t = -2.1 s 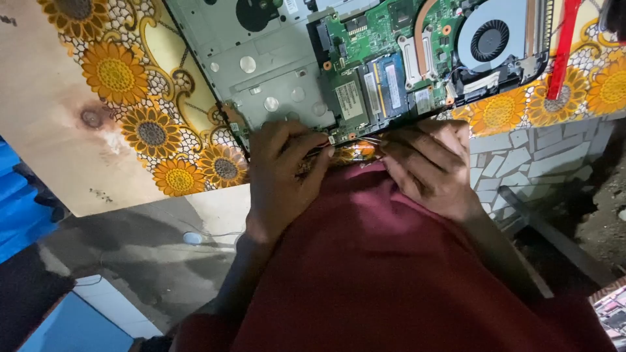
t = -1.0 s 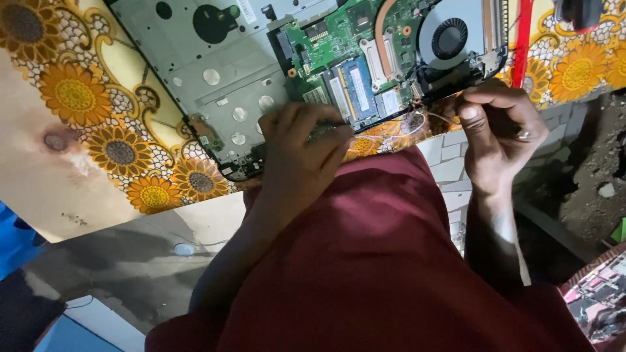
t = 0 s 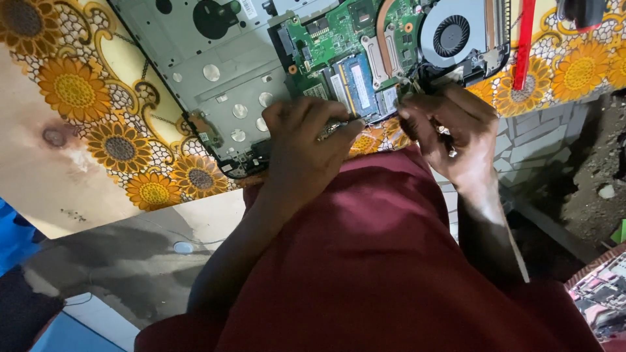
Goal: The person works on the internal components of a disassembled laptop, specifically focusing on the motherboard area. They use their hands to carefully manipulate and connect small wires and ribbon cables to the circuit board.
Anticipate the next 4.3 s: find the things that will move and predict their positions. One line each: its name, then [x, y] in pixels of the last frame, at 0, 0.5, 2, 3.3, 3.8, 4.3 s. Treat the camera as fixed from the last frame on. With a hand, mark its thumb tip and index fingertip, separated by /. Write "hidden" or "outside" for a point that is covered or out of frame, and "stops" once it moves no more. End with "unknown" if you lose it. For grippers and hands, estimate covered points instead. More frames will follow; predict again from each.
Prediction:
thin black cable with small connector: [440, 138] [416, 162] [408, 165] [388, 163] [409, 148] [407, 129]
left hand: [355, 131]/[358, 124] [363, 134]/[364, 125] [358, 126]/[365, 116] [360, 135]/[369, 132] [357, 132]/[369, 123] [370, 114]/[372, 101]
right hand: [408, 108]/[401, 108] [390, 132]/[391, 126] [382, 127]/[385, 130] [375, 124]/[380, 127] [375, 117]/[386, 120] [378, 116]/[392, 116]

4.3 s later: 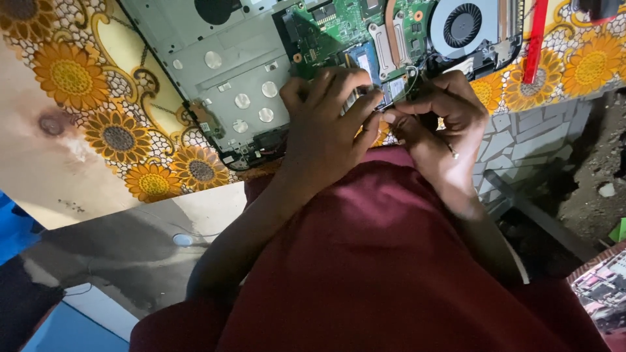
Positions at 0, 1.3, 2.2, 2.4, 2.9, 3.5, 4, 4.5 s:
thin black cable with small connector: [416, 121] [419, 118] [420, 118] [421, 117] [398, 122] [371, 131] [367, 120] [363, 116]
thin white wire: [393, 102] [402, 93] [401, 92] [401, 88] [365, 116] hidden hidden hidden
left hand: [378, 105]/[381, 92] [379, 111]/[375, 113] [377, 105]/[374, 110] [375, 110]/[375, 108] [366, 114]/[366, 115] [359, 122]/[357, 124] stops
right hand: [385, 108]/[400, 108] [386, 109]/[398, 106] [397, 110]/[400, 103] [398, 105]/[398, 102] [401, 96]/[398, 95] [388, 105]/[380, 108] [384, 111]/[378, 105] [400, 102]/[392, 110]

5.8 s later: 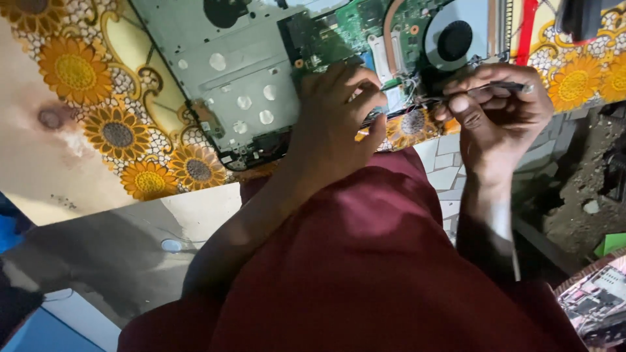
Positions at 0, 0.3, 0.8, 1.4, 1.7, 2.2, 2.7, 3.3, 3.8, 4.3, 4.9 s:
thin black cable with small connector: [469, 90] [485, 80] [450, 74] [408, 73] [431, 81] [418, 71] [404, 81] [397, 102] [362, 131] [340, 137] [317, 138]
thin white wire: [399, 108] [412, 95] [411, 77] [362, 96] [350, 98] [343, 101] [337, 104] [382, 68] [352, 112] [326, 151] [326, 151]
left hand: [380, 113]/[374, 108] [398, 80]/[424, 36] [399, 67]/[396, 74] [329, 80]/[324, 79] [312, 84]/[323, 81] [303, 79]/[311, 74] [301, 82]/[304, 75] [338, 92]/[347, 78] [351, 143]/[353, 133] [324, 150]/[335, 140] [313, 143]/[304, 138]
right hand: [454, 93]/[479, 80] [484, 86]/[477, 69] [450, 81]/[466, 68] [411, 78]/[412, 76] [423, 69]/[418, 72] [427, 75]/[429, 70] [409, 91]/[419, 82] [393, 107]/[403, 102] [363, 130]/[368, 134] [352, 144]/[344, 142] [332, 141]/[327, 141]

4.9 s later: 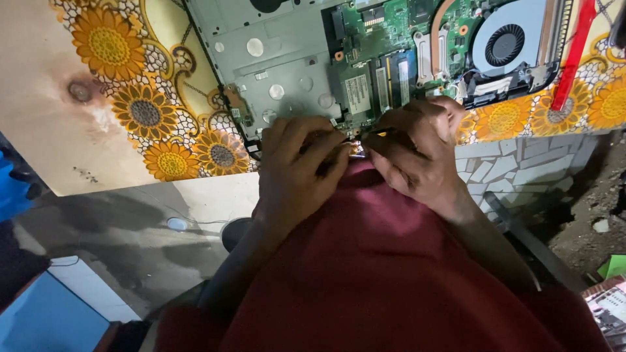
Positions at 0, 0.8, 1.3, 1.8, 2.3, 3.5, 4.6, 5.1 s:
thin black cable with small connector: [356, 138] [357, 138] [366, 138] [378, 136] [382, 134] [359, 139] [359, 145] [359, 146]
left hand: [349, 142]/[342, 136] [348, 134]/[347, 132] [357, 125]/[351, 133] [355, 134]/[349, 137] [358, 124]/[351, 131] [343, 140]/[344, 138] [349, 148]/[353, 147] [349, 143]/[351, 144]
right hand: [374, 143]/[366, 141] [370, 138]/[367, 139] [372, 140]/[376, 140] [394, 142]/[400, 145] [404, 136]/[404, 145] [376, 141]/[371, 140] [375, 146]/[368, 147] [370, 148]/[365, 151]

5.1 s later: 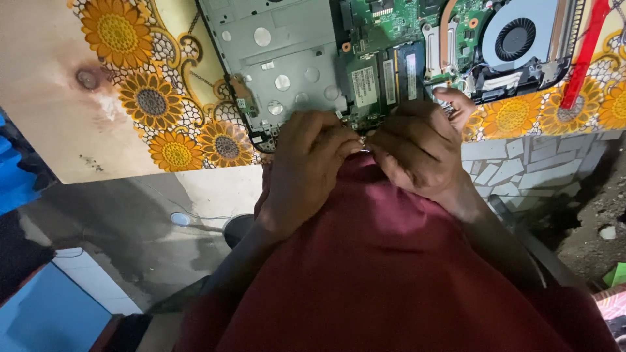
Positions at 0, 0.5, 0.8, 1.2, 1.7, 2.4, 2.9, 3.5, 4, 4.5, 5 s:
thin black cable with small connector: [365, 137] [365, 136] [364, 135] [357, 133] [356, 132] [362, 129] [360, 128] [344, 130] [351, 126] [354, 131] [358, 131]
left hand: [355, 133]/[357, 135] [362, 141]/[365, 131] [356, 137]/[360, 130] [349, 130]/[351, 127] [353, 131]/[346, 128] [355, 128]/[352, 128] [354, 127]/[352, 126] [350, 134]/[344, 121] [347, 131]/[342, 128] [350, 134]/[344, 128] [352, 135]/[347, 129]
right hand: [376, 139]/[371, 142] [373, 144]/[374, 144] [368, 141]/[365, 141] [368, 137]/[360, 135] [362, 135]/[364, 139] [371, 141]/[367, 143] [364, 138]/[368, 139] [360, 120]/[356, 135] [363, 143]/[366, 140] [366, 133]/[367, 139] [367, 137]/[362, 136]

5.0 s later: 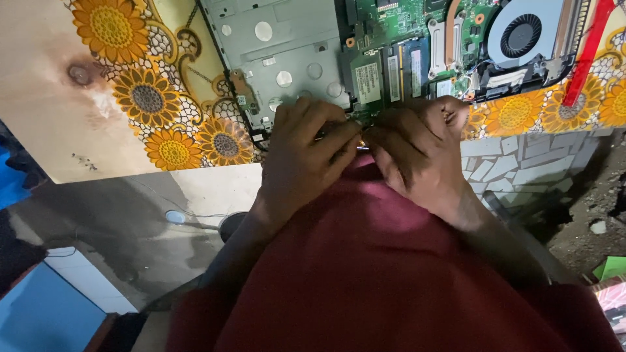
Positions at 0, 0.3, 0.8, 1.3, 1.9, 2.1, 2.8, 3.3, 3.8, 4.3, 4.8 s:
right hand: [374, 135]/[368, 134] [367, 159]/[367, 135] [375, 140]/[368, 132] [370, 132]/[368, 134] [369, 133]/[367, 132] [372, 133]/[368, 137] [370, 126]/[376, 133] [374, 120]/[370, 128] [373, 118]/[361, 119] [370, 119]/[371, 131] [375, 126]/[367, 127]

